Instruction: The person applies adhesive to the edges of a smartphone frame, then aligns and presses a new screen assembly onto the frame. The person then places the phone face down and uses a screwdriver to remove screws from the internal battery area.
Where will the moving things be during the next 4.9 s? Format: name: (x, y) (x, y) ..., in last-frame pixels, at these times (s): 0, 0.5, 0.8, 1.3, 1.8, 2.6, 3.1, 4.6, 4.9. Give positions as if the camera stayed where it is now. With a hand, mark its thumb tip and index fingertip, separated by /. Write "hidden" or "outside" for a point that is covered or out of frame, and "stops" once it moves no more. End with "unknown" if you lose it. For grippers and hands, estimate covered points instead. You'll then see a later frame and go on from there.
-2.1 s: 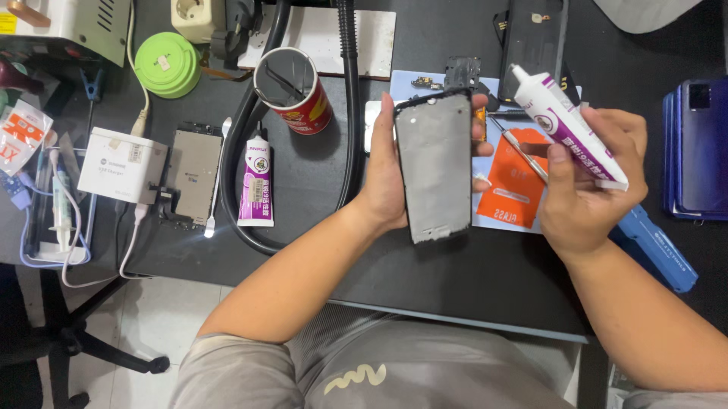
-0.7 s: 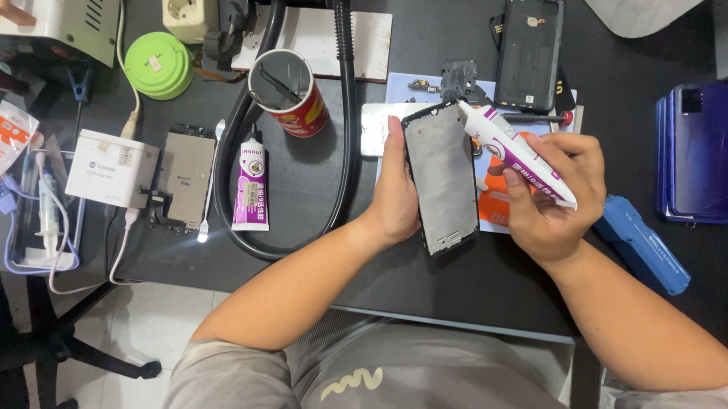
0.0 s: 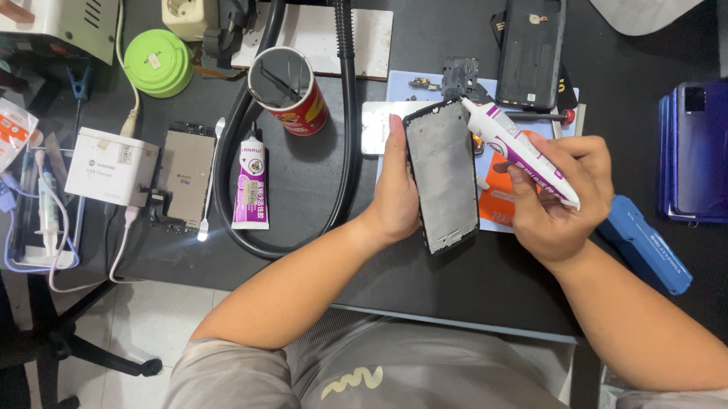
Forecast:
black smartphone frame with grey plate: (442, 175) (441, 175) (442, 174) (443, 180) (443, 179) (426, 165) (435, 175) stops
white and purple glue tube: (520, 153) (520, 153) (520, 153) (492, 166) (492, 165) (521, 142) (489, 156) (483, 160) (485, 161)
left hand: (393, 120)/(464, 126) (394, 121)/(461, 126) (393, 118)/(467, 125) (394, 126)/(461, 122) (393, 127)/(459, 122) (361, 135)/(418, 104) (374, 153)/(423, 118) (381, 158)/(425, 119) (377, 159)/(424, 116)
right hand: (511, 160)/(533, 136) (512, 161)/(530, 138) (512, 159)/(531, 138) (490, 172)/(505, 153) (489, 173)/(503, 153) (518, 151)/(528, 120) (485, 169)/(495, 140) (479, 173)/(499, 143) (478, 173)/(498, 143)

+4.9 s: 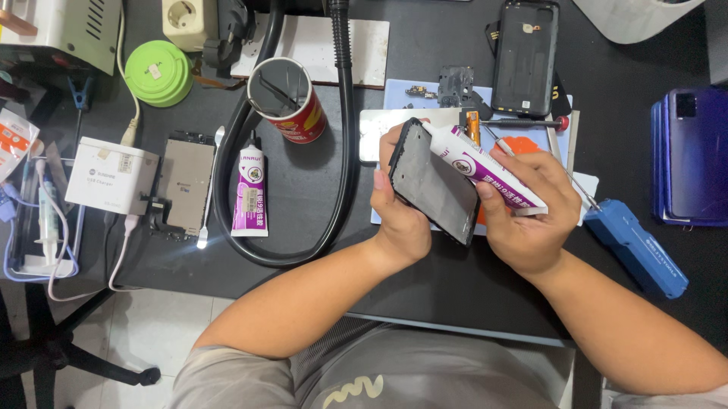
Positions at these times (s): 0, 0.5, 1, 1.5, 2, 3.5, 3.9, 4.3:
black smartphone frame with grey plate: (432, 184) (429, 181) (426, 179) (421, 176) (418, 173) (403, 161) (402, 161) (396, 158)
left hand: (376, 169)/(422, 126) (370, 167)/(417, 123) (364, 164)/(413, 119) (355, 164)/(403, 119) (348, 162)/(401, 117) (325, 151)/(379, 104) (321, 150)/(375, 101) (313, 149)/(368, 97)

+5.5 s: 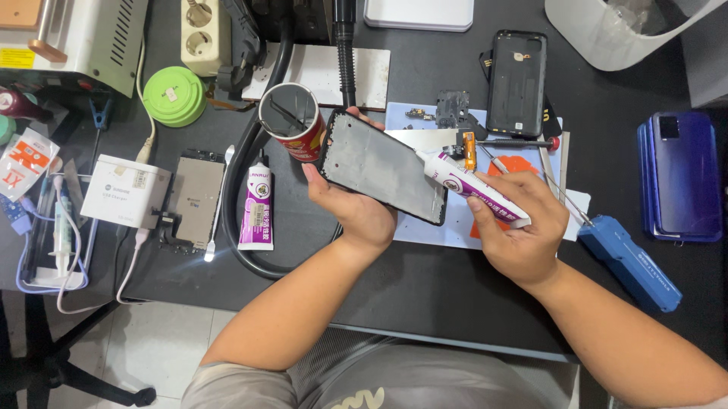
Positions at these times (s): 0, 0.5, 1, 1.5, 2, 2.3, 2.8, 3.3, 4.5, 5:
black smartphone frame with grey plate: (382, 166) (380, 164) (376, 163) (371, 158) (368, 156) (367, 156) (364, 155) (363, 156) (386, 171) (384, 165)
white and purple glue tube: (473, 190) (475, 188) (474, 187) (476, 186) (476, 185) (477, 185) (478, 186) (477, 186) (512, 142) (543, 144)
left hand: (302, 162)/(352, 110) (301, 162)/(350, 107) (295, 162)/(342, 108) (287, 160)/(335, 104) (284, 161)/(333, 106) (282, 163)/(327, 107) (281, 163)/(329, 107) (285, 165)/(323, 113) (295, 145)/(379, 110) (290, 152)/(385, 114)
right hand: (470, 198)/(481, 174) (472, 198)/(482, 177) (472, 195)/(483, 174) (473, 195)/(483, 175) (474, 193)/(486, 173) (475, 191)/(485, 173) (475, 192)/(486, 174) (474, 193)/(485, 175) (535, 164)/(541, 153) (573, 151)/(566, 138)

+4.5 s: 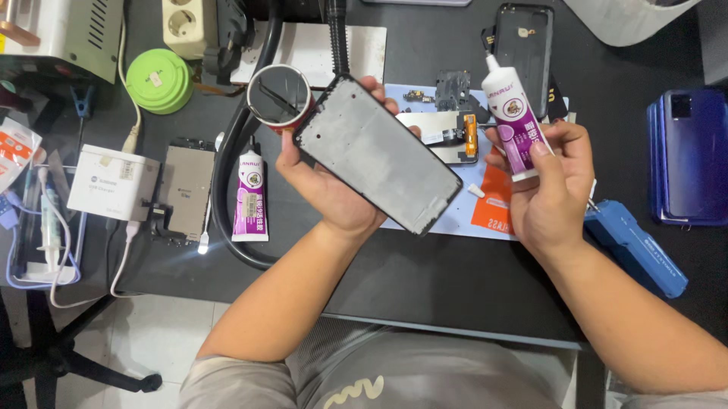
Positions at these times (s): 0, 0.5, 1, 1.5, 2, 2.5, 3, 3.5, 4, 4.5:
black smartphone frame with grey plate: (378, 155) (375, 149) (360, 140) stops
white and purple glue tube: (514, 119) (548, 121) (551, 141) (507, 185) (496, 188) (499, 186) (500, 183) (506, 178) (509, 174) (512, 169)
left hand: (279, 128)/(369, 88) (272, 137)/(375, 93) (260, 137)/(353, 84) stops
right hand: (539, 143)/(545, 131) (579, 128)/(573, 115) (559, 148)/(553, 130) (511, 186)/(510, 167) (499, 192)/(499, 174) (501, 189)/(500, 171) (504, 187)/(502, 168) (510, 182)/(507, 171) (512, 177)/(509, 170) (519, 172)/(516, 169)

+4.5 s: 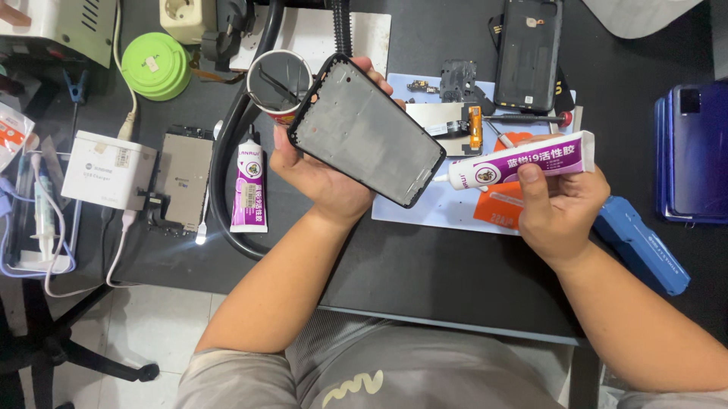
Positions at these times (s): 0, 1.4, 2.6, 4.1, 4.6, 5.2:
black smartphone frame with grey plate: (367, 131) (369, 132) (403, 156) (413, 169) (419, 176) (421, 172)
white and purple glue tube: (519, 162) (533, 151) (525, 99) (469, 91) (489, 100) (488, 99)
small white glue cap: (479, 183) (479, 183) (479, 183) hidden outside outside
left hand: (264, 124)/(362, 71) (267, 126)/(365, 72) (315, 95)/(425, 85) (356, 98)/(455, 104) (364, 98)/(471, 111) (375, 95)/(471, 111)
right hand: (526, 165)/(523, 162) (539, 154)/(533, 151) (521, 147)/(545, 138) (535, 120)/(546, 102) outside outside

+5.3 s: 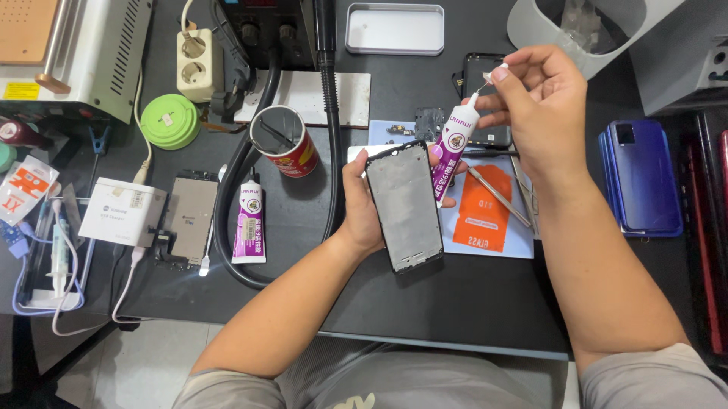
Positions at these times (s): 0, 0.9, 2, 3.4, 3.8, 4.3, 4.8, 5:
small white glue cap: (496, 74) (495, 71) (493, 72) (538, 84) (536, 84) (531, 83) (493, 96) (499, 92)
left hand: (362, 145)/(442, 155) (362, 145)/(443, 151) (359, 145)/(445, 149) (382, 224)/(444, 180) (383, 224)/(444, 180) (378, 221)/(444, 180) (365, 190)/(443, 169) (356, 156)/(446, 155)
right hand: (500, 70)/(508, 60) (502, 65)/(506, 58) (501, 65)/(506, 57) (543, 80)/(564, 80) (541, 82)/(561, 80) (535, 78)/(556, 78) (492, 96)/(502, 84) (491, 93)/(491, 66)

